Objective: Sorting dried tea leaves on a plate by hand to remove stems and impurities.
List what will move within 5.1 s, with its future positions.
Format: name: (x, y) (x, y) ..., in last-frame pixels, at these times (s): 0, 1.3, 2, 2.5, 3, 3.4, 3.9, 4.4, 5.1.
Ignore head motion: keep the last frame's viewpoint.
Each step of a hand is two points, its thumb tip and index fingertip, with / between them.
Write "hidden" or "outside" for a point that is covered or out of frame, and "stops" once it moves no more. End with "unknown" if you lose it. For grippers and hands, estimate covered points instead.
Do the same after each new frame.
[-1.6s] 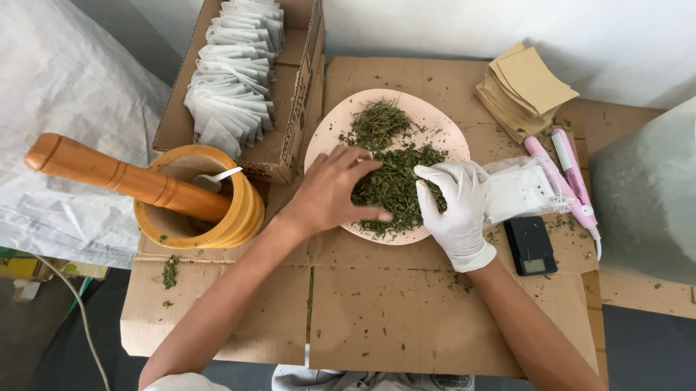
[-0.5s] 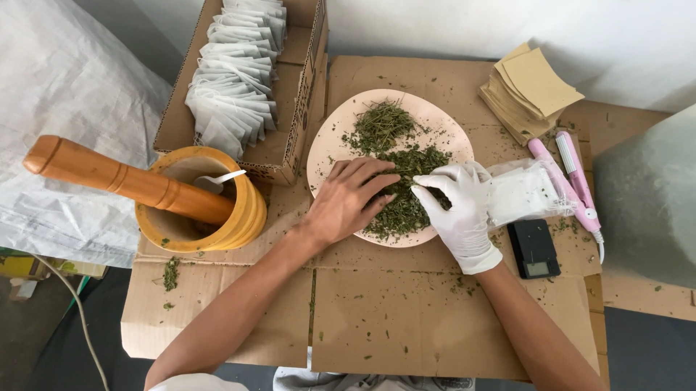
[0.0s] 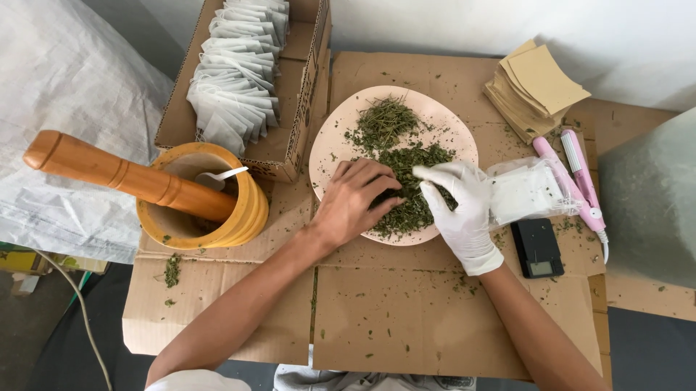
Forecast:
left hand: (398, 200)/(399, 190) (397, 195)/(399, 193) (373, 122)/(373, 120) (366, 195)/(365, 185) (388, 172)/(388, 165) (396, 177)/(395, 174) (407, 190)/(408, 187) (406, 185)/(408, 169) (373, 128)/(371, 129)
right hand: (425, 178)/(417, 171) (415, 190)/(412, 187) (429, 179)/(427, 177) (420, 186)/(420, 176) (418, 184)/(420, 165) (421, 181)/(420, 165) (421, 185)/(419, 174) (432, 181)/(428, 174) (430, 172)/(437, 152)

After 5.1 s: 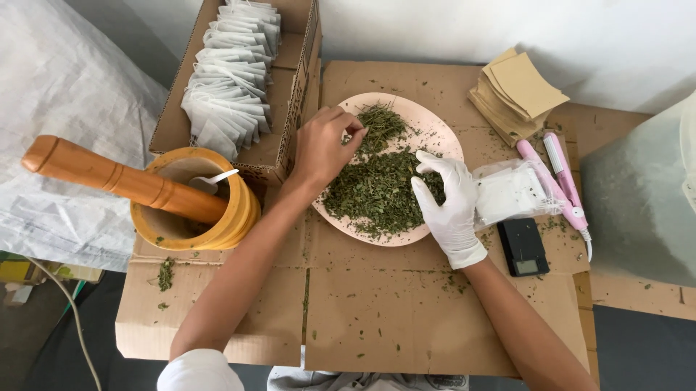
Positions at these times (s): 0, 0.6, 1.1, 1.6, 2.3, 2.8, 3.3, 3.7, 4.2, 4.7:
pile of dried tea leaves: (381, 193) (397, 192) (392, 192) (386, 191) (388, 190) (388, 190) (388, 190) (388, 190) (388, 190) (381, 190)
small tea stem: hidden hidden hidden hidden (394, 191) (399, 194) (397, 191) (392, 189) (372, 169) (372, 169)
left hand: (361, 132)/(359, 133) (386, 210)/(394, 169) (375, 189)/(389, 169) (372, 182)/(384, 162) (386, 198)/(386, 194) (389, 196)/(389, 194) (390, 196)/(392, 192) (388, 192)/(390, 193) (372, 171)/(374, 175) (373, 171)/(375, 176)
right hand: (414, 172)/(419, 152) (424, 171)/(427, 154) (420, 172)/(421, 156) (394, 202)/(394, 188) (401, 189)/(401, 187) (403, 185)/(405, 180) (400, 189)/(403, 185) (395, 192)/(398, 184) (391, 201)/(386, 205) (390, 199)/(395, 205)

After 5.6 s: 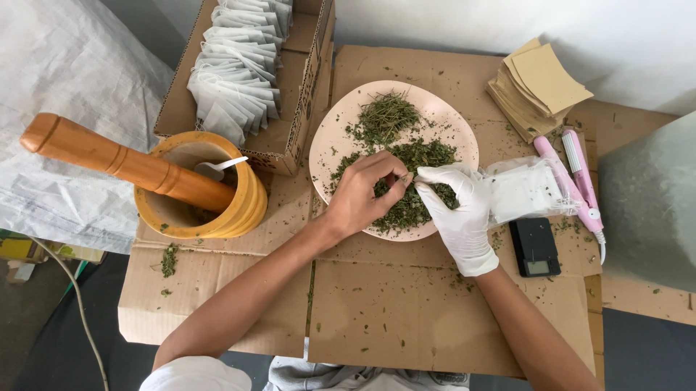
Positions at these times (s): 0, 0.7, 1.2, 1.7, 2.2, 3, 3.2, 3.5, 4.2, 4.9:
small tea stem: (412, 178) (414, 182) (417, 182) (413, 177) (389, 137) hidden hidden hidden hidden hidden
left hand: (405, 180)/(405, 182) (407, 182)/(410, 182) (410, 184)/(413, 180) (405, 174)/(407, 175) (387, 137)/(388, 143) (378, 141)/(378, 115) (389, 186)/(383, 158) (372, 189)/(382, 169) (357, 173)/(379, 157) (368, 182)/(380, 177)
right hand: (416, 180)/(419, 169) (418, 180)/(417, 181) (416, 178)/(420, 185) (411, 183)/(416, 180) (414, 180)/(420, 166) (435, 169)/(441, 157) (413, 187)/(429, 159) (412, 184)/(415, 166) (395, 176)/(392, 167) (396, 188)/(394, 167)

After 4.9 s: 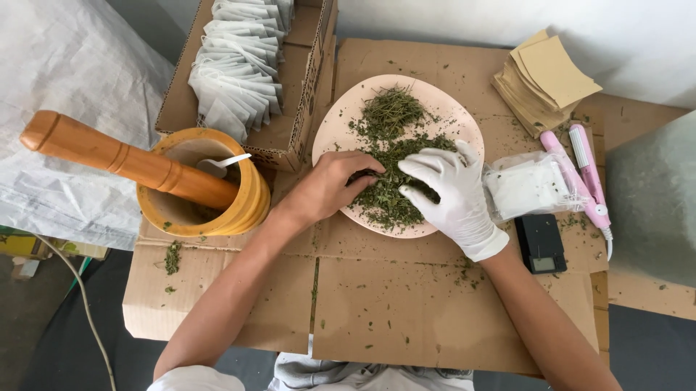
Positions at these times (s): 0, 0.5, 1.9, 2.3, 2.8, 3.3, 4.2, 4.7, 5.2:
pile of dried tea leaves: (396, 185) (401, 181) (401, 185) (405, 185) (405, 185) (403, 186) (411, 185) (410, 183) (406, 186)
left hand: (373, 178)/(385, 173) (384, 209)/(387, 161) (371, 179)/(392, 176) (387, 178)/(397, 165) (393, 180)/(394, 179) (386, 176)/(390, 165) (383, 179)/(391, 162) (386, 180)/(394, 163) (399, 191)/(402, 171)
right hand: (401, 184)/(399, 163) (412, 181)/(425, 146) (409, 178)/(409, 160) (414, 171)/(413, 166) (406, 178)/(405, 173) (421, 168)/(416, 157) (442, 161)/(441, 145) (423, 179)/(423, 161) (411, 177)/(410, 160)

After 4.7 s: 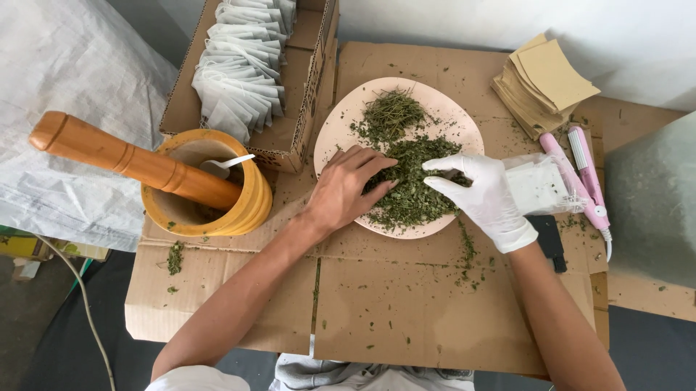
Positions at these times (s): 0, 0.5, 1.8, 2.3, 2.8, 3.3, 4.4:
left hand: (388, 182)/(395, 165) (401, 192)/(404, 173) (403, 192)/(408, 189) (388, 130)/(390, 130) (384, 121)/(385, 109) (375, 196)/(381, 167) (385, 188)/(398, 171)
right hand: (424, 181)/(424, 162) (413, 179)/(411, 162) (410, 187)/(414, 185) (409, 183)/(416, 152) (412, 181)/(425, 144) (402, 184)/(400, 151) (451, 177)/(440, 163)

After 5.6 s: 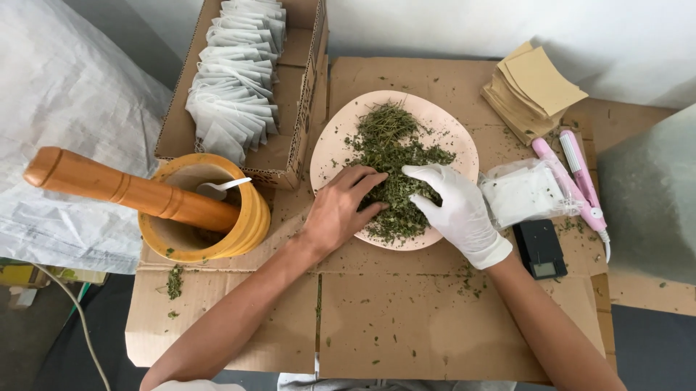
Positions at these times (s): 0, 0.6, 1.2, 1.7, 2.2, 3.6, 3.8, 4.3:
left hand: (378, 204)/(383, 178) (370, 195)/(385, 181) (378, 200)/(382, 189) (379, 196)/(385, 186) (387, 198)/(394, 186) (408, 199)/(412, 197) (400, 184)/(406, 184) (389, 131)/(386, 108)
right hand: (408, 193)/(402, 168) (405, 196)/(407, 166) (420, 187)/(411, 179) (403, 201)/(410, 175) (408, 195)/(422, 184) (419, 187)/(414, 200) (420, 193)/(418, 185) (422, 184)/(427, 174)

